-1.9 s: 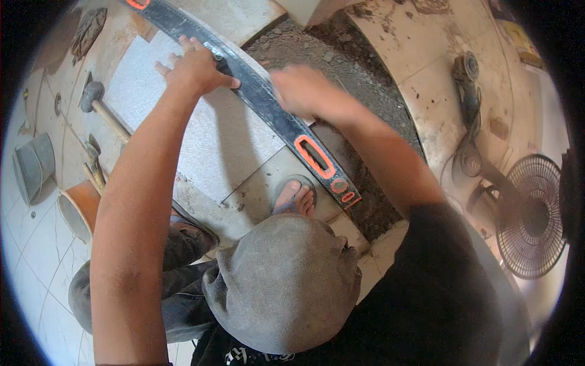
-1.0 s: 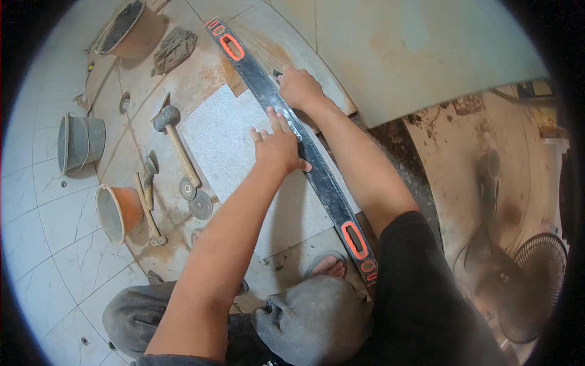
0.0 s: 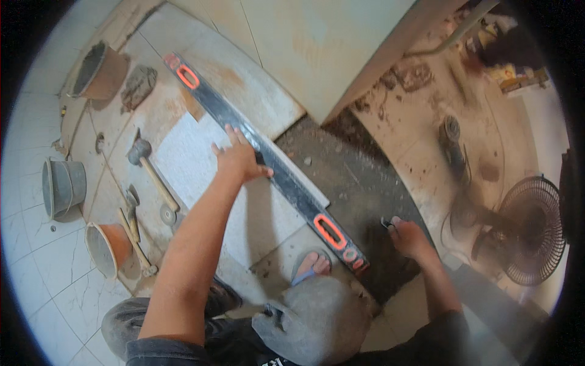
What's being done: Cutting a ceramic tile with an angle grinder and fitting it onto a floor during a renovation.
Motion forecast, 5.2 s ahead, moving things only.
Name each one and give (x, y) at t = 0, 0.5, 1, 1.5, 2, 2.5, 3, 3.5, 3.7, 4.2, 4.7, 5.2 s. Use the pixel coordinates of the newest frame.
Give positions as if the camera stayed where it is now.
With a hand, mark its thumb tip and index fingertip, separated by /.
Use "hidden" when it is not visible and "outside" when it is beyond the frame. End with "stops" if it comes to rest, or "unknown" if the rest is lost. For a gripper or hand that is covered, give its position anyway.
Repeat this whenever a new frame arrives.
black and orange spirit level: (256, 151) (259, 138) (270, 151) (262, 149) (257, 137) (302, 132) (304, 135) (177, 94) (180, 93) (182, 94) (177, 94) (177, 94)
notched light gray ceramic tile: (233, 188) (233, 188) (233, 188) (233, 188) (233, 188) (237, 173) (233, 169) (227, 168) (232, 167) (236, 165) (230, 163) (226, 175)
small metal scoring cutter: (387, 223) (237, 94) (320, 159) (393, 230) (391, 183) stops
left hand: (269, 175)/(238, 133) (275, 178)/(241, 129) (273, 178)/(242, 129) (269, 172)/(237, 128) (258, 174)/(239, 148) (314, 199)/(317, 182) (323, 218)/(317, 192) (336, 201)/(307, 188) (338, 189)/(309, 182) (325, 184)/(306, 179) (324, 190)/(305, 183) (171, 204)/(173, 191)
right hand: (386, 231)/(387, 228) (243, 101)/(244, 99) (263, 137)/(264, 134) (399, 237)/(397, 233) (321, 237)/(339, 207) (375, 231)/(387, 208) (370, 228)/(381, 207) (290, 208)/(299, 186) (303, 212)/(305, 193) (301, 209)/(311, 191) (440, 156)/(456, 143) (449, 160)/(460, 154)

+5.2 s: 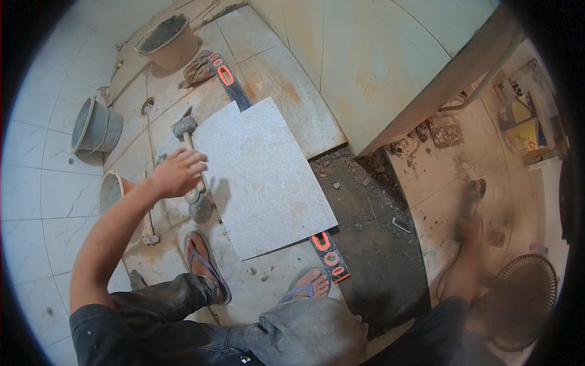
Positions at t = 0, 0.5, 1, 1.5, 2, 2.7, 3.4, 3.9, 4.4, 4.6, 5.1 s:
teal angle grinder: (470, 209) (455, 223) (350, 244) (321, 224) (309, 219) (274, 132) (264, 117) (263, 116) (265, 118) (265, 120) (268, 124)
left hand: (202, 182)/(208, 171) (317, 201)/(319, 193) (358, 234)/(368, 232) (327, 196)/(345, 212) (307, 182)/(332, 203) (280, 210)/(244, 173) unknown
right hand: (462, 219)/(473, 215) (440, 242)/(440, 224) (337, 275)/(345, 249) (313, 252)/(320, 238) (301, 248)/(310, 233) (277, 169)/(297, 148) (267, 150)/(286, 130) (268, 149)/(287, 129) (268, 150)/(287, 131) (269, 152)/(288, 133) (271, 157)/(291, 138)

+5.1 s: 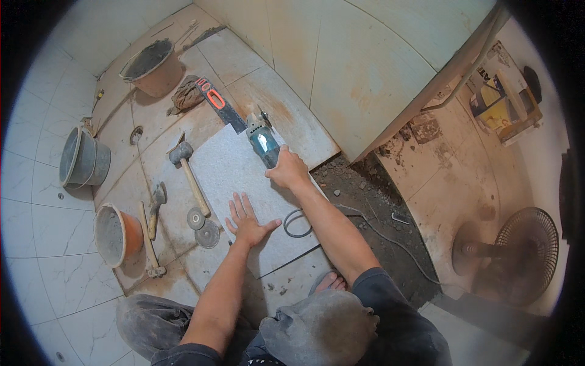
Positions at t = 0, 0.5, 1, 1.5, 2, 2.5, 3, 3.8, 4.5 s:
teal angle grinder: (264, 143) (267, 148) (271, 152) (275, 158) (279, 165) (285, 174) (278, 163) (261, 139) (258, 135)
right hand: (269, 174)/(285, 154) (272, 178)/(287, 159) (276, 184)/(292, 165) (281, 191)/(296, 173) (285, 199)/(300, 181) (293, 208)/(307, 189) (285, 196)/(299, 178) (267, 171)/(282, 151) (263, 166)/(277, 148)

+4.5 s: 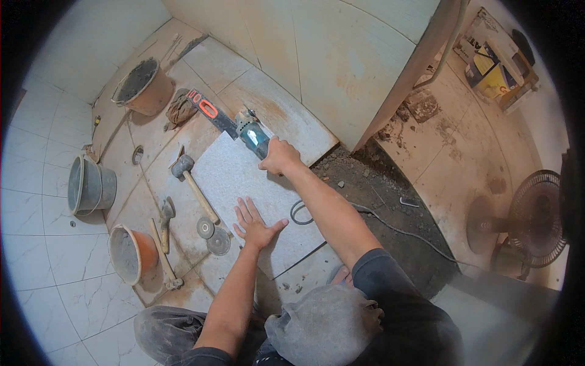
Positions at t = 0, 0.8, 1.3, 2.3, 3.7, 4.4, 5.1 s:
teal angle grinder: (254, 137) (257, 143) (257, 140) (259, 142) (260, 145) stops
right hand: (263, 168)/(275, 148) (266, 174)/(279, 153) (266, 171)/(278, 151) (268, 174)/(281, 152) (269, 178)/(282, 157) (271, 180)/(285, 159) (274, 183)/(287, 162)

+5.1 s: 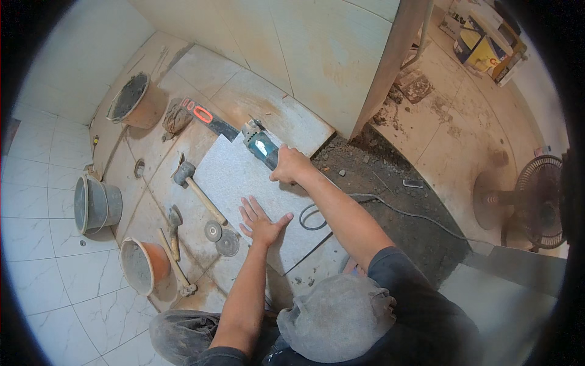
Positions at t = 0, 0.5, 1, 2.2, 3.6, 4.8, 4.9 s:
teal angle grinder: (261, 146) (266, 150) (269, 153) (273, 157) (282, 163) (287, 168) (287, 169)
right hand: (276, 179)/(287, 157) (278, 182)/(290, 158) (283, 186)/(294, 162) (286, 189)/(298, 165) (296, 197)/(307, 173) (302, 203)/(313, 177) (302, 203)/(314, 178)

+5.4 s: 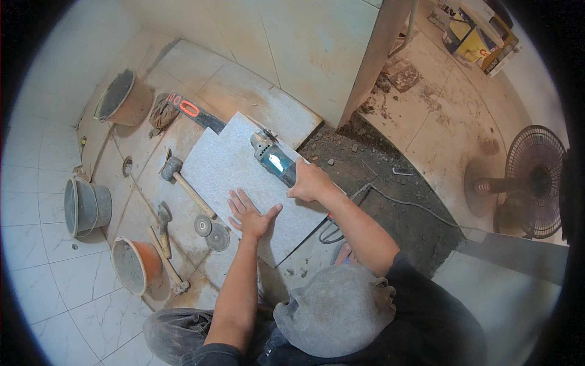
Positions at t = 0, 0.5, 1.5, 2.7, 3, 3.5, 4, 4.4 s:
teal angle grinder: (275, 161) (276, 163) (285, 171) (296, 180) (299, 183) (304, 187) (308, 191) (311, 194)
right hand: (292, 194)/(302, 169) (293, 196)/(303, 169) (302, 206)/(311, 179) (312, 215)/(321, 191) (314, 218)/(324, 193) (320, 223)/(329, 198) (324, 227)/(333, 203) (328, 230)/(337, 206)

